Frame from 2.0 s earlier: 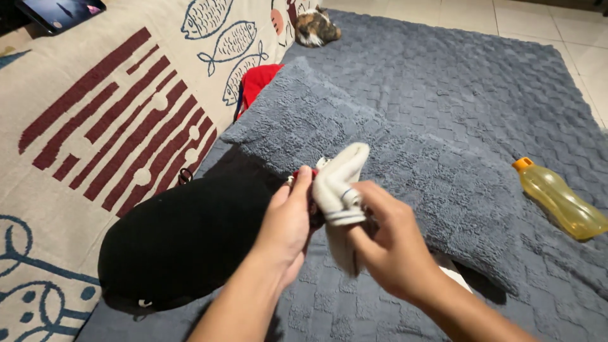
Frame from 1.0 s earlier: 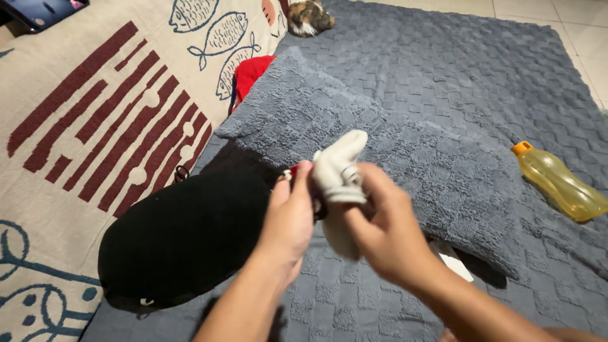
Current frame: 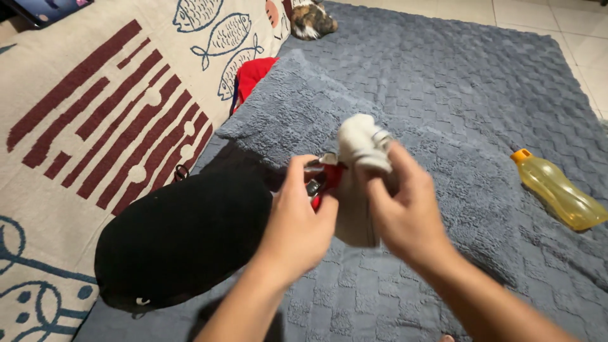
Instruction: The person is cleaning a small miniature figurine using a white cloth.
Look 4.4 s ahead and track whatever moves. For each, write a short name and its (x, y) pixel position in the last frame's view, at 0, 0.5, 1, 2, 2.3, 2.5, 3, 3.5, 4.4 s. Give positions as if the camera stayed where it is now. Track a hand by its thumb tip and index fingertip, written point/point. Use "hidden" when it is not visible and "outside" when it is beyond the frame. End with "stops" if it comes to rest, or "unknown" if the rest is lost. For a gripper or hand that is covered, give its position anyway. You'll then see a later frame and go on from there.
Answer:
small red, black and white figurine: (319, 181) (319, 186) (318, 181) (310, 182) (313, 187) (304, 174) (309, 173) (314, 190) (313, 197)
white cloth with blue stripes: (361, 176) (357, 196) (358, 200) (357, 197) (353, 194) (354, 197) (358, 202) (397, 155) (361, 199)
left hand: (331, 193)/(320, 164) (321, 194)/(319, 179) (319, 188)/(315, 174) (318, 192)/(299, 175) (333, 199)/(317, 177) (323, 183)/(299, 167) (327, 178)/(307, 166) (298, 167)/(306, 181) (295, 166)/(321, 173)
right hand: (369, 176)/(359, 150) (356, 179)/(345, 152) (353, 180)/(343, 148) (363, 171)/(353, 155) (350, 186)/(344, 168) (359, 183)/(350, 165) (355, 186)/(341, 162) (397, 158)/(391, 145) (379, 180)/(365, 162)

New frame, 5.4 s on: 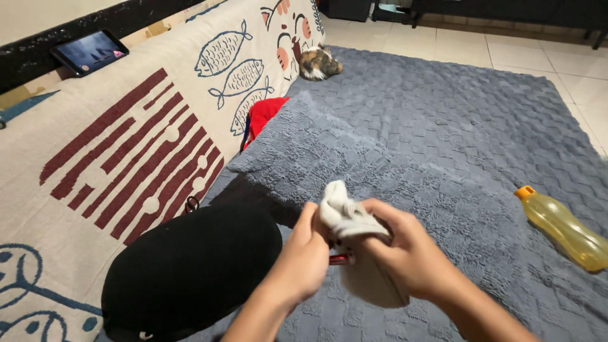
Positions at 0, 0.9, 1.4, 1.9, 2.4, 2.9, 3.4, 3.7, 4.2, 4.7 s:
small red, black and white figurine: (335, 253) (337, 250) (346, 233) (347, 237) (345, 226) (354, 227) (340, 220) (338, 218) (349, 229) (333, 233)
white cloth with blue stripes: (361, 239) (354, 231) (372, 231) (376, 238) (379, 242) (384, 242) (379, 233) (374, 229) (372, 234) (369, 238)
left hand: (322, 219)/(341, 212) (321, 209)/(336, 201) (340, 213)/(343, 208) (345, 219)/(344, 214) (350, 225)/(340, 203) (365, 240)/(353, 209) (342, 237)/(336, 203) (325, 240)/(333, 206) (337, 247)/(341, 229) (321, 243)/(327, 222)
right hand: (359, 240)/(346, 220) (352, 239)/(343, 216) (370, 219)/(359, 203) (370, 220)/(360, 207) (375, 217)/(360, 202) (379, 213)/(361, 200) (381, 211)/(367, 196) (382, 222)/(366, 197) (372, 220)/(360, 206) (371, 233)/(352, 214)

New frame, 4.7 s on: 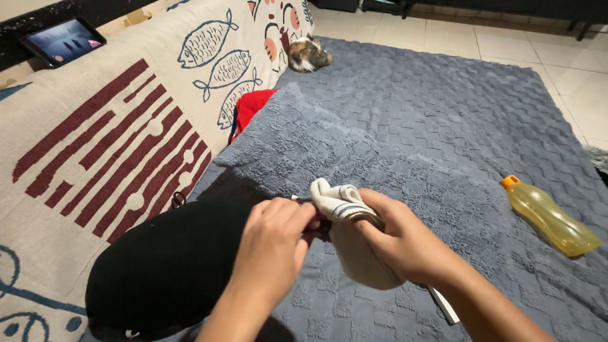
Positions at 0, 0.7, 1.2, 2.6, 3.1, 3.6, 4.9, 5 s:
small red, black and white figurine: (318, 226) (314, 218) (325, 222) (336, 228) (317, 217) (337, 227) (322, 220) (325, 223)
left hand: (306, 236)/(313, 215) (305, 232)/(313, 206) (314, 232)/(320, 214) (321, 244)/(329, 220) (311, 233)/(313, 202) (325, 244)/(330, 218) (314, 233)/(320, 209) (315, 235)/(322, 213)
right hand: (357, 225)/(338, 206) (355, 222)/(333, 202) (359, 218)/(341, 196) stops

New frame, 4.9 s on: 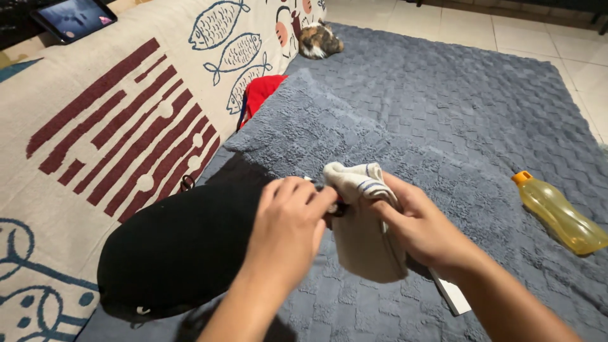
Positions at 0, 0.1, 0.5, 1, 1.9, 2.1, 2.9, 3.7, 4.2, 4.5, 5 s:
small red, black and white figurine: (333, 207) (335, 210) (346, 212) (328, 192) (328, 221) (317, 210) (284, 195) (285, 190) (285, 192) (281, 192) (294, 198)
white cloth with blue stripes: (366, 220) (367, 221) (371, 221) (375, 204) (363, 209) (362, 204) (325, 211) (324, 207) (336, 216) (341, 215) (338, 210)
left hand: (324, 220)/(332, 196) (325, 222)/(333, 200) (333, 229)/(341, 203) (321, 192)/(334, 184) (313, 182)/(341, 188) (297, 171)/(330, 177) (251, 177)/(271, 184) (252, 172)/(273, 181) (251, 176)/(273, 182) (240, 174)/(266, 173) (263, 185)/(299, 186)
right hand: (371, 206)/(352, 187) (370, 204)/(351, 183) (372, 200)/(354, 178) (377, 192)/(364, 169) (365, 208)/(351, 199) (372, 195)/(352, 170) (336, 236)/(327, 207) (334, 235)/(324, 206) (342, 224)/(335, 194) (358, 203)/(350, 183) (335, 227)/(339, 197)

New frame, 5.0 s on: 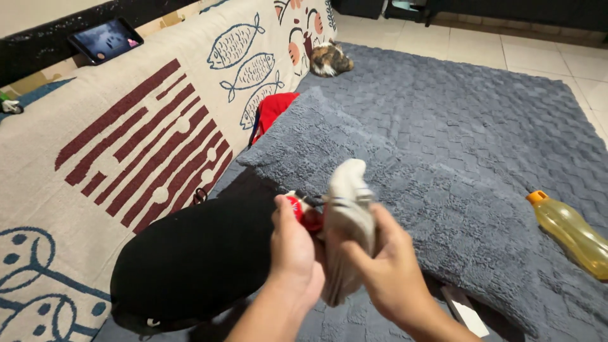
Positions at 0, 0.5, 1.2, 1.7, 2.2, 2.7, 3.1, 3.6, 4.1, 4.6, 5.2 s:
small red, black and white figurine: (305, 213) (311, 217) (297, 211) (306, 222) (321, 235) (348, 230) (353, 231) (339, 230) (340, 236) (335, 231) (328, 220)
white cloth with blue stripes: (348, 226) (348, 220) (333, 216) (341, 219) (355, 231) (373, 233) (377, 222) (357, 206) (355, 206) (358, 211) (365, 221)
left hand: (275, 199)/(310, 201) (283, 195)/(310, 200) (278, 200)/(304, 199) (283, 207)/(307, 201) (287, 213)/(313, 214) (324, 206)/(341, 226) (344, 212)/(354, 238) (328, 205)/(353, 229) (327, 211)/(348, 218) (329, 205)/(338, 210) (317, 206)/(341, 214)
right hand: (344, 243)/(348, 213) (358, 246)/(346, 215) (342, 252)/(339, 222) (354, 249)/(347, 219) (347, 230)/(343, 228) (370, 208)/(360, 209) (378, 202)/(365, 208) (377, 231)/(371, 203) (364, 231)/(359, 210) (373, 235)/(359, 210) (380, 234)/(364, 210)

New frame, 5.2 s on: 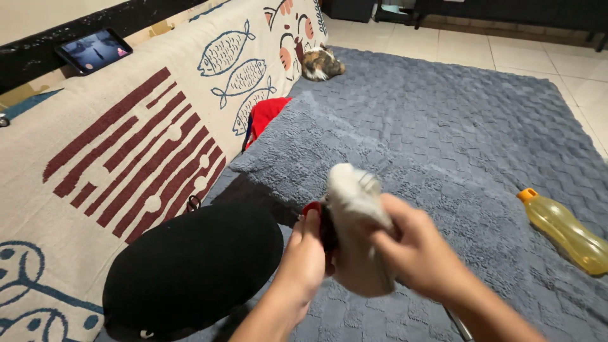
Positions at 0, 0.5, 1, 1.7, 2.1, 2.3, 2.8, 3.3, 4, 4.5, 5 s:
small red, black and white figurine: (322, 224) (310, 208) (311, 210) (329, 221) (313, 204) (322, 217) (319, 214) (326, 226) (330, 235) (319, 214) (334, 225)
white cloth with blue stripes: (358, 224) (344, 225) (347, 225) (363, 219) (349, 233) (358, 228) (357, 237) (368, 218) (351, 215) (387, 204) (364, 229)
left hand: (310, 210)/(335, 218) (313, 212)/(327, 220) (318, 211)/(330, 214) (319, 209)/(333, 222) (316, 204)/(328, 214) (329, 210)/(332, 223) (329, 214)/(331, 224) (312, 209)/(331, 223) (318, 214)/(331, 219) (321, 218)/(319, 217) (334, 230)/(330, 219)
right hand: (373, 237)/(357, 213) (357, 253)/(345, 225) (359, 254)/(347, 228) (357, 214)/(352, 194) (349, 234)/(346, 214) (353, 229)/(347, 212) (356, 240)/(346, 214) (370, 223)/(361, 207) (356, 233)/(353, 210) (390, 206)/(379, 186) (361, 227)/(360, 209)

